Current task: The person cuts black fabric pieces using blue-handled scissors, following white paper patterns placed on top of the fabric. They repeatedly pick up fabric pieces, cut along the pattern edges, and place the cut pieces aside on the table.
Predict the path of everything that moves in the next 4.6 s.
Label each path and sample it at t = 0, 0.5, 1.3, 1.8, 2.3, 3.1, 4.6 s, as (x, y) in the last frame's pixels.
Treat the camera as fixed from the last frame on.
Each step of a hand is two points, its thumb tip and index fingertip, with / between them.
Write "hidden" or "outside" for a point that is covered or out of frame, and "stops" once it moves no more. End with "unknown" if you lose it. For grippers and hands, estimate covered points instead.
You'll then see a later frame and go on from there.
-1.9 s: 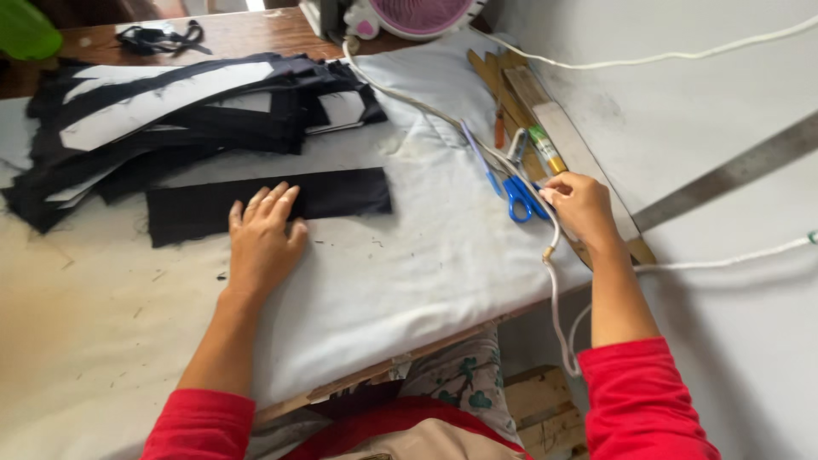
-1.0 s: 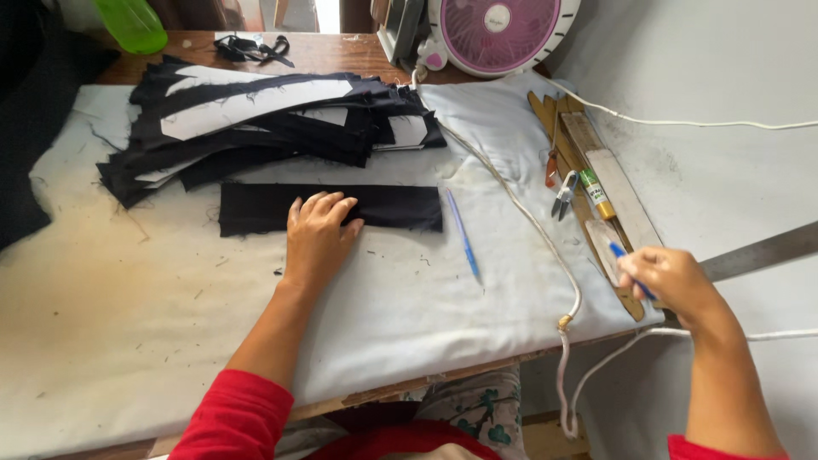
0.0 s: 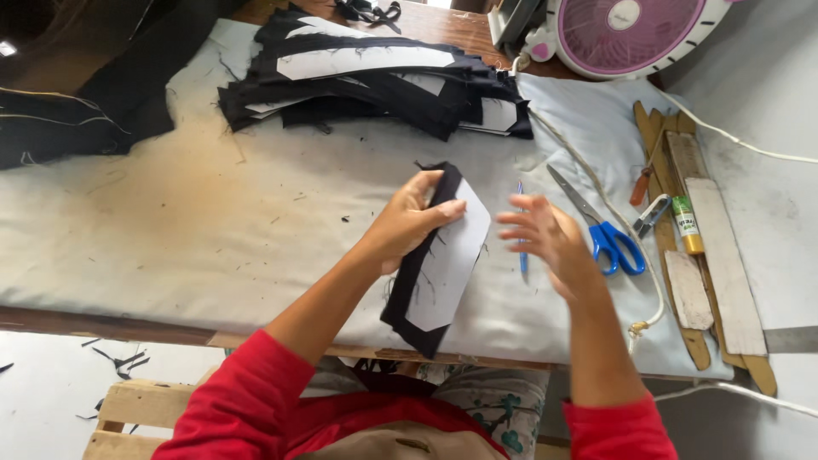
blue-handled scissors: (598, 226) (598, 226) (598, 226) (598, 226) (526, 219) (552, 153) (512, 103)
blue pen: (523, 236) (530, 232) (539, 225) (664, 196) (656, 183) stops
black fabric piece with white pattern: (441, 259) (413, 169) (380, 172) (373, 180) (366, 165) (424, 230) (369, 165)
left hand: (463, 211)/(455, 184) (371, 129)/(406, 137) (422, 173)/(443, 164) (410, 195)/(411, 200) (392, 164)/(403, 176) (406, 269)/(416, 255) (439, 192)/(451, 181)
right hand: (545, 199)/(514, 205) (491, 168)/(485, 151) (541, 248)/(545, 229) (616, 253)/(617, 256) (551, 263)/(526, 249) (501, 177)/(511, 178) (466, 159)/(475, 149)

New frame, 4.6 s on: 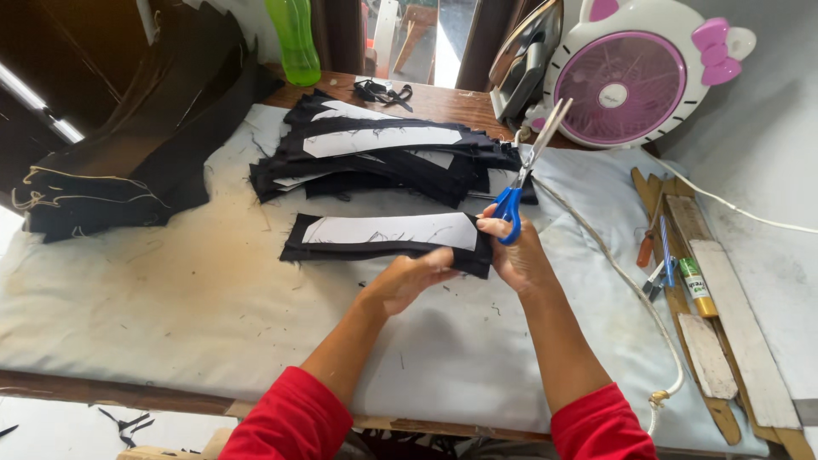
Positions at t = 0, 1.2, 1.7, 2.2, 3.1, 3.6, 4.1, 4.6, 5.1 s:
blue-handled scissors: (520, 179) (451, 264) stops
black fabric piece with white pattern: (387, 236) (375, 206) (376, 207) (367, 206) stops
left hand: (454, 265)/(465, 252) (401, 203)/(401, 196) (412, 209)/(407, 201) (389, 208)/(380, 196) (426, 213)/(415, 204) (435, 222)/(427, 213) (427, 218)/(416, 210) (430, 221)/(422, 214) (431, 223)/(423, 215)
right hand: (479, 229)/(487, 218) (449, 307)/(441, 318) (449, 307)/(438, 318) (444, 306)/(447, 323) (441, 306)/(453, 322) (445, 302)/(449, 320) (437, 308)/(453, 329) stops

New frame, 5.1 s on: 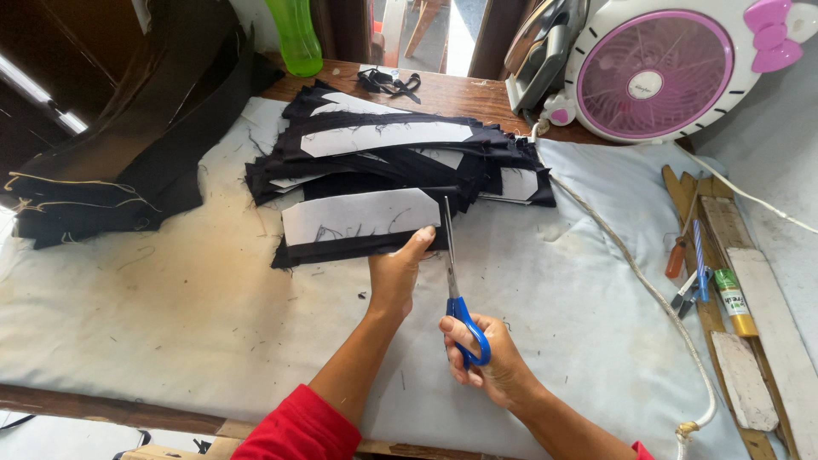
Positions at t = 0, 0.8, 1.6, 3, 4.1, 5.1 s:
blue-handled scissors: (454, 291) (442, 299) (450, 293) (503, 234) (469, 342) (534, 212)
black fabric piece with white pattern: (364, 222) (338, 190) (353, 216) (386, 225) (378, 178) (446, 272)
left hand: (434, 237)/(425, 228) (399, 226)/(406, 224) (425, 251)/(422, 264) (444, 280)/(440, 236) (415, 238)/(417, 236) (473, 342)/(470, 306)
right hand: (443, 327)/(455, 351) (438, 344)/(439, 362) (441, 332)/(447, 349) (482, 264)/(474, 278) (471, 388)/(484, 402) (502, 238)/(493, 253)

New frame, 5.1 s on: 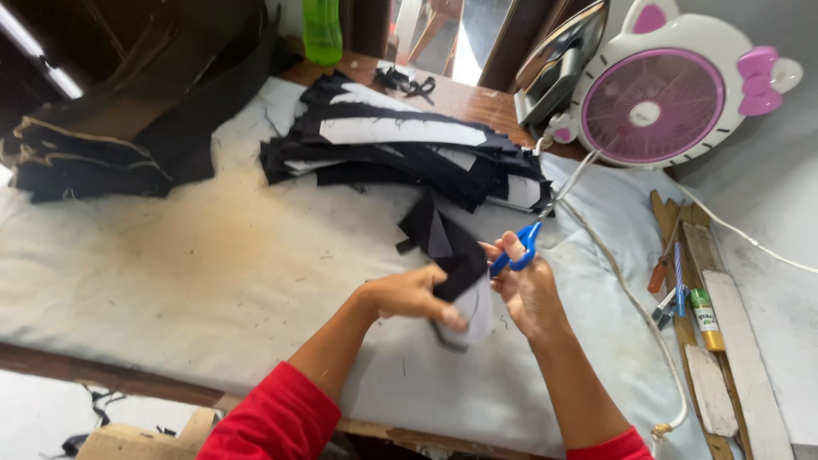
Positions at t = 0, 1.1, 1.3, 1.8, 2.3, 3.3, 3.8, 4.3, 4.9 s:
blue-handled scissors: (542, 217) (514, 223) (515, 221) (471, 246) (446, 264) (448, 263) (454, 258) (455, 257) (447, 265)
black fabric piece with white pattern: (454, 266) (442, 246) (415, 226) (381, 190) (375, 194) (387, 210) (399, 214) (392, 210) (378, 238)
left hand: (478, 332)/(472, 301) (397, 210)/(440, 194) (453, 230)/(447, 211) (430, 198)/(429, 198) (411, 202)/(419, 207) (419, 219)/(433, 213) (436, 211)/(443, 244) (395, 180)/(357, 154) (434, 206)/(429, 209)
right hand: (510, 238)/(499, 252) (479, 277)/(491, 265) (484, 273)/(495, 261) (456, 284)/(448, 301) (438, 306)/(432, 319) (440, 295)/(430, 319) (448, 291)/(434, 316) (448, 295)/(445, 315) (448, 304)/(436, 319)

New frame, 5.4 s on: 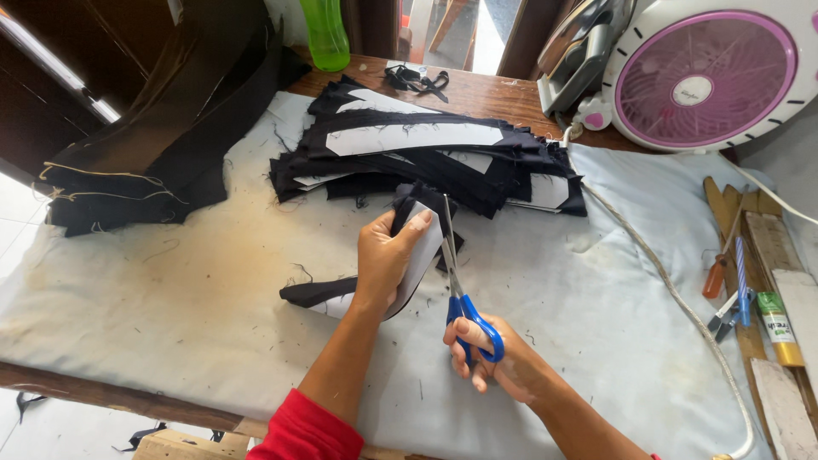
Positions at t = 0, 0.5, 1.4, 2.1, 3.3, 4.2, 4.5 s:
blue-handled scissors: (456, 289) (456, 288) (454, 294) (452, 308) (460, 304) stops
black fabric piece with white pattern: (390, 271) (387, 273) (387, 272) (371, 267) (381, 276) (387, 282) (383, 283)
left hand: (429, 221)/(422, 239) (427, 223)/(424, 238) (422, 220)/(420, 231) (412, 223)/(412, 227) (435, 241)/(439, 251) (442, 250)/(438, 261) (439, 249)/(437, 258)
right hand: (456, 328)/(450, 350) (453, 329)/(452, 352) (446, 331)/(457, 355) (452, 351)/(455, 372) (453, 342)/(461, 364) stops

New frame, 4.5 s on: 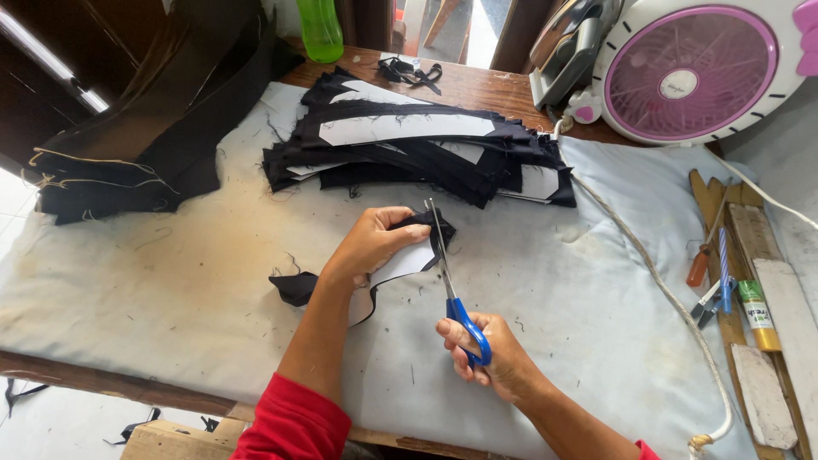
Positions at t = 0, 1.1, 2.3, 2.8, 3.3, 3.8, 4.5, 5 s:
blue-handled scissors: (451, 294) (525, 372) (559, 358) (595, 307) (534, 235) (568, 225) (577, 223) (585, 223)
black fabric piece with white pattern: (374, 268) (374, 277) (243, 288) (187, 271) stops
black fabric piece with white pattern: (406, 126) (406, 126) (406, 126) (406, 126) (406, 126) (422, 169) (411, 187) (415, 156)
left hand: (430, 235)/(428, 244) (460, 268)/(458, 264) (244, 247)/(256, 239) (272, 177)/(252, 158) (464, 153)/(439, 102) (461, 213)/(457, 150) (438, 221)/(455, 193) (432, 161)/(455, 154)
right hand: (440, 329)/(455, 352) (527, 423)/(550, 433) (561, 406)/(577, 421) (585, 348)/(586, 369) (523, 266)/(523, 290) (547, 244)/(534, 265) (557, 237)/(537, 257) (564, 238)/(544, 259)

